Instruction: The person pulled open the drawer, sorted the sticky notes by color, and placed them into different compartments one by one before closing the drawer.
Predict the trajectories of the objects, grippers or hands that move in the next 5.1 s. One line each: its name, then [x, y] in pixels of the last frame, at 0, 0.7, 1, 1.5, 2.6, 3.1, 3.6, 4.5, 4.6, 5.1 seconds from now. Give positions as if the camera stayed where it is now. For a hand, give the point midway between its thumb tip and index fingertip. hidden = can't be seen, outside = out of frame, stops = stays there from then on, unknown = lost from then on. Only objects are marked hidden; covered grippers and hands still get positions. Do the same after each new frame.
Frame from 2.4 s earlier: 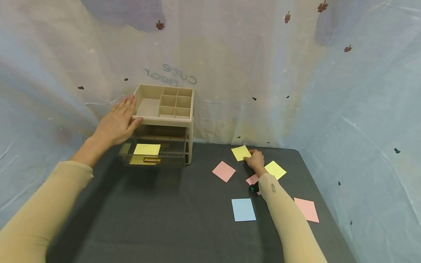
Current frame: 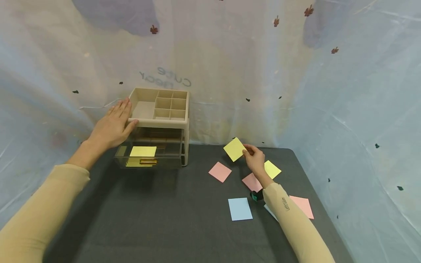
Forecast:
yellow sticky note pad: [234, 149] [228, 145] [224, 143] [215, 141] [187, 138] [173, 139] [165, 140] [162, 150] [162, 151] [163, 153]
right hand: [241, 148] [235, 143] [231, 141] [223, 139] [195, 133] [182, 134] [173, 135] [165, 145] stops

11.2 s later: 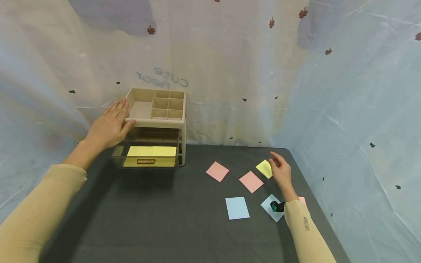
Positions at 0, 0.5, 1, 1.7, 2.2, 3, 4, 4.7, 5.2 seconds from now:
yellow sticky note pad: [265, 169] [265, 169] [266, 168] [265, 168] [266, 168] [267, 168] [265, 166] [259, 159] [250, 154]
right hand: [269, 156] [270, 160] [268, 164] [267, 168] [267, 167] [270, 165] [272, 159] [266, 152] [256, 146]

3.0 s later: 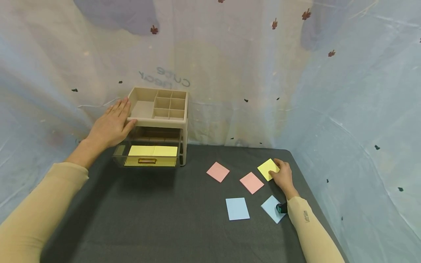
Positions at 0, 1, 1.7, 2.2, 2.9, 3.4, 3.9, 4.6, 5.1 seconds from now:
yellow sticky note pad: [268, 169] [266, 167] [260, 160] [251, 154] [231, 148] [216, 145] [204, 140] [185, 138] [171, 140]
right hand: [271, 166] [273, 160] [267, 153] [257, 147] [237, 141] [223, 136] [210, 131] [188, 130] [174, 131]

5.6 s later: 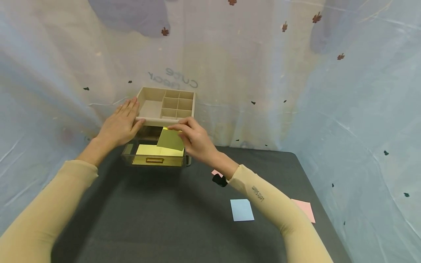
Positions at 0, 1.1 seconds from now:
yellow sticky note pad: [171, 139] [157, 151]
right hand: [171, 130] [154, 145]

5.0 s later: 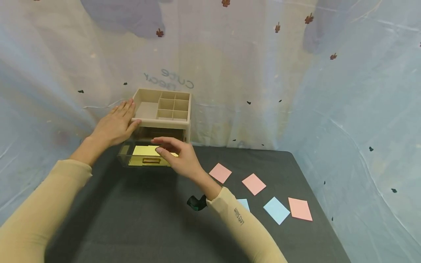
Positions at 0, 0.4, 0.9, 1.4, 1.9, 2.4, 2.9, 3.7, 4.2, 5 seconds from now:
yellow sticky note pad: [173, 155] [173, 155] [173, 155] [173, 155] [173, 155] [173, 155] [173, 151] [173, 148] [174, 145] [175, 141]
yellow sticky note pad: [155, 153] [155, 153] [155, 153] [155, 153] [155, 153] [155, 153] [158, 150] [158, 146] [159, 143] [161, 138]
clear plastic drawer: [151, 155] [151, 155] [151, 155] [151, 155] [152, 155] [151, 154] [151, 152] [152, 148] [154, 144] [156, 140]
right hand: [150, 146] [150, 160] [147, 172] [147, 167] [146, 164] [146, 163] [146, 160] [146, 154] [148, 151] [150, 146]

